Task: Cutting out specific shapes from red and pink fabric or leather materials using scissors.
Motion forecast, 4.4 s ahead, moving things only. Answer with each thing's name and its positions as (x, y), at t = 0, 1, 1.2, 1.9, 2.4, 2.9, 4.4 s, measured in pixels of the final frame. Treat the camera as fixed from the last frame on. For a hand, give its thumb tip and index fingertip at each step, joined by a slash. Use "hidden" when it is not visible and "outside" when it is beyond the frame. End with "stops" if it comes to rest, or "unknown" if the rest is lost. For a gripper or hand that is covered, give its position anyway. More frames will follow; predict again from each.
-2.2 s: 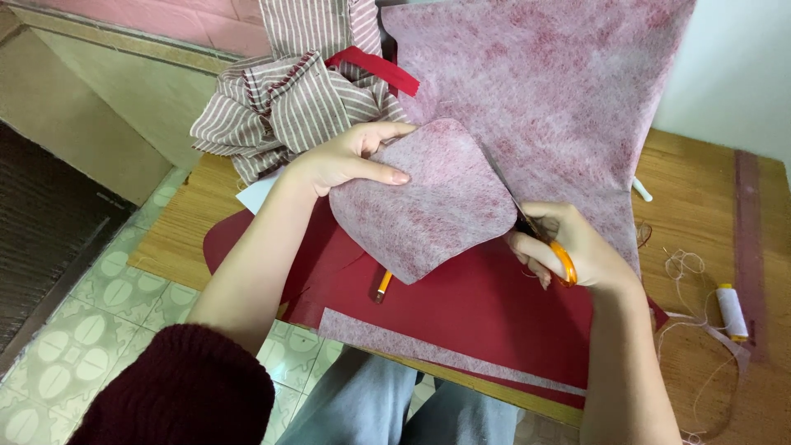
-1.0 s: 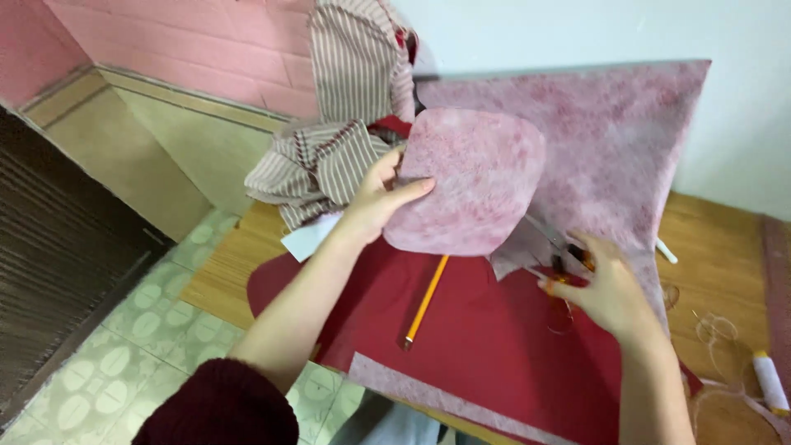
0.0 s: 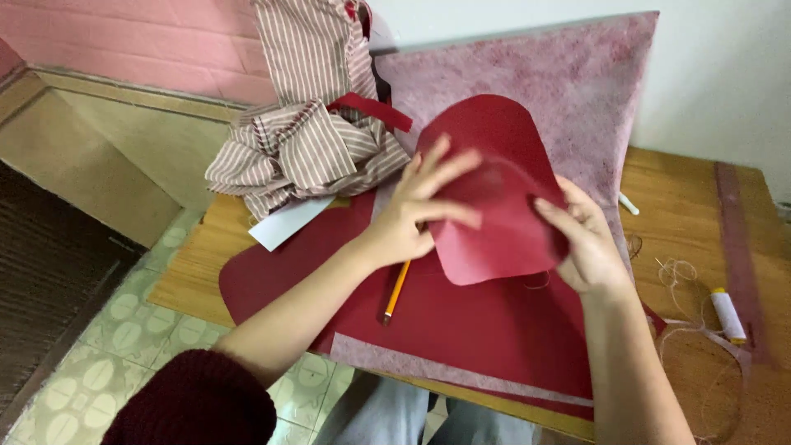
rounded red leather cutout with pink backing: (492, 189) (545, 151) (554, 155) (588, 181) (518, 194) (531, 188) (515, 184)
second rounded red leather cutout with pink backing: (272, 274) (272, 274) (277, 286) (437, 170) (451, 175) (447, 183) hidden
left hand: (445, 220)/(478, 227) (347, 278)/(333, 227) (352, 288)/(351, 261) (391, 118)/(389, 98) (444, 153)/(453, 146) (451, 152)/(463, 138) (472, 171)/(480, 135)
right hand: (543, 206)/(541, 175) (579, 174)/(606, 214) (585, 176)/(601, 148) (616, 171)/(605, 153) (544, 186)/(558, 175) (597, 194)/(586, 177) (562, 197)/(568, 195)

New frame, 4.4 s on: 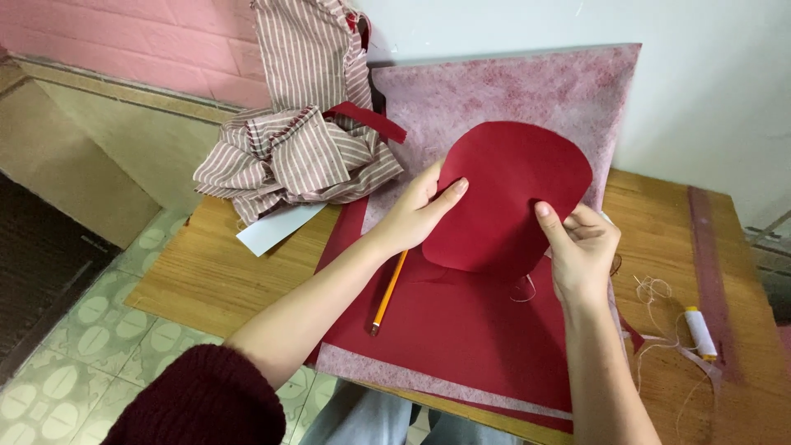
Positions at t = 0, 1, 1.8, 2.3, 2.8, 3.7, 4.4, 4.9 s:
rounded red leather cutout with pink backing: (504, 198) (473, 153) (459, 166) (446, 182) (477, 151) (451, 178) (485, 220) (487, 215)
left hand: (465, 182)/(474, 148) (449, 163)/(443, 146) (426, 156)/(426, 149) (417, 181)/(435, 191) (433, 153)/(422, 146) (427, 150)/(418, 132) (471, 195)/(469, 174) (468, 189)/(470, 181)
right hand: (548, 212)/(554, 210) (572, 198)/(519, 201) (534, 209)/(546, 202) (531, 221)/(537, 216) (557, 196)/(564, 191) (546, 207)/(543, 186) (512, 209)/(519, 206) (514, 205)/(523, 204)

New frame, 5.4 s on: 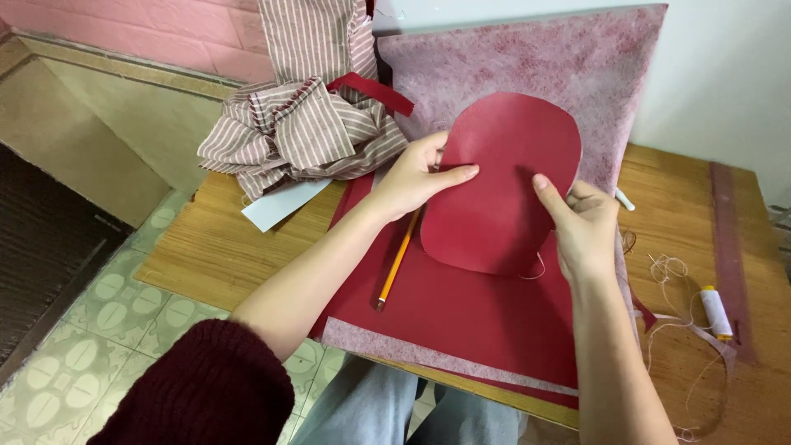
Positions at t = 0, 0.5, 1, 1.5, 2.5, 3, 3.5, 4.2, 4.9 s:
rounded red leather cutout with pink backing: (501, 184) (494, 169) (499, 149) (502, 147) (506, 157) (503, 156) (505, 183) (504, 214) (496, 226)
left hand: (488, 173)/(485, 148) (476, 152)/(471, 134) (472, 155)/(471, 120) (470, 168)/(475, 118) (472, 175)/(475, 122) (471, 177)/(476, 131) (470, 163)/(470, 165) (472, 186)/(474, 182) (475, 165)/(470, 182)
right hand: (534, 172)/(540, 173) (494, 214)/(512, 186) (503, 221)/(516, 190) (504, 221)/(517, 188) (525, 195)/(533, 216) (533, 187)/(534, 202) (535, 176)/(539, 178) (580, 168)/(577, 167) (571, 179)/(564, 185)

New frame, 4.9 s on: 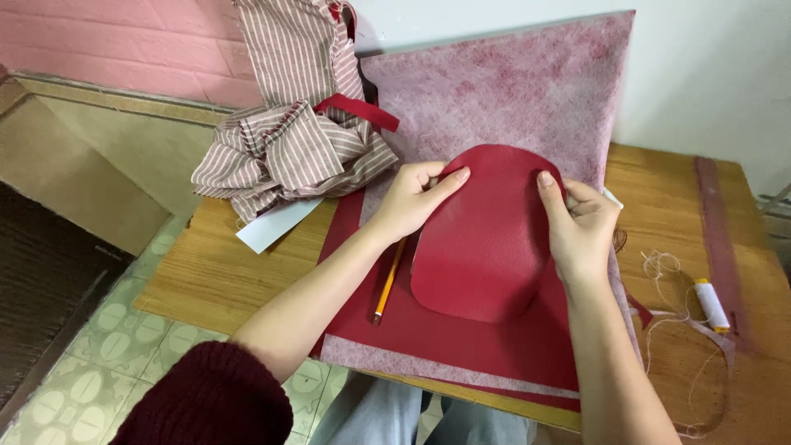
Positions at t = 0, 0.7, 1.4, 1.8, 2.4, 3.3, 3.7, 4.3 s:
rounded red leather cutout with pink backing: (487, 232) (457, 183) (460, 171) (459, 169) (499, 256) (496, 332) (486, 326) (483, 329)
left hand: (461, 175)/(458, 192) (424, 133)/(427, 132) (420, 124)/(427, 119) (410, 123)/(430, 113) (431, 233)/(423, 190) (436, 314)/(438, 283) (403, 293)/(419, 265) (407, 299)/(407, 259)
right hand: (557, 181)/(551, 188) (478, 241)/(475, 221) (481, 261)/(482, 233) (491, 254)/(483, 233) (594, 306)/(579, 260) (494, 415)/(526, 369) (499, 410)/(522, 365) (492, 414)/(521, 367)

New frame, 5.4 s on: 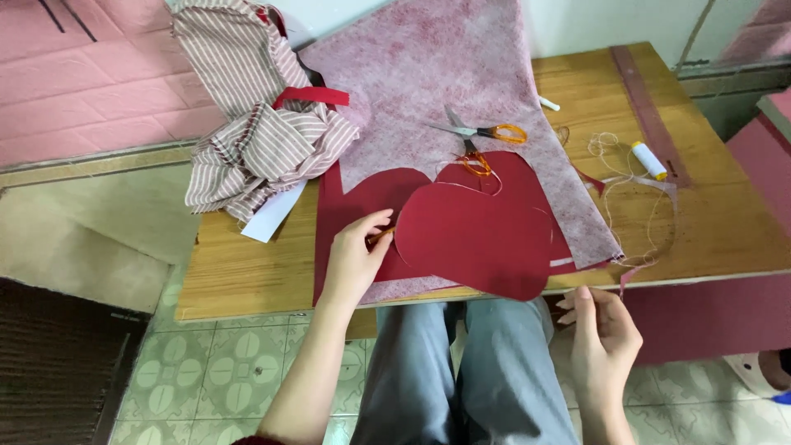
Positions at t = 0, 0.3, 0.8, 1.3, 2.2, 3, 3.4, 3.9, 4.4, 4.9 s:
orange pencil: (383, 232) (379, 198) (355, 207) stops
left hand: (389, 235)/(391, 210) (355, 229)/(355, 213) (450, 265)/(461, 241) (466, 284)/(452, 247) (468, 285)/(456, 246) (483, 241)/(487, 212) (480, 253)/(481, 220) (481, 257)/(483, 215) (435, 253)/(438, 211) (425, 236)/(429, 205)
right hand: (586, 290)/(574, 297) (539, 297)/(550, 282) (522, 296)/(518, 276) (504, 296)/(524, 257) (488, 273)/(517, 235) (490, 251)/(503, 210) (489, 260)/(492, 217) (492, 260)/(489, 220) (485, 262)/(488, 221) (472, 274)/(487, 223)

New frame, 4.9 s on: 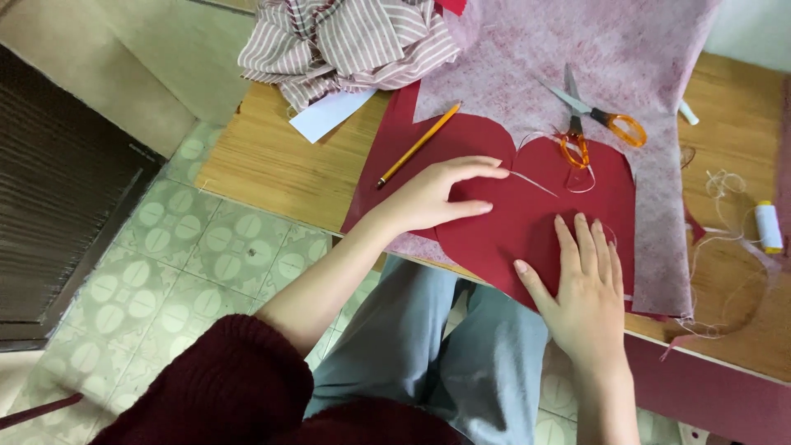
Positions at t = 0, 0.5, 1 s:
left hand: (489, 208)/(508, 175) (496, 200)/(481, 144) (472, 205)/(473, 205)

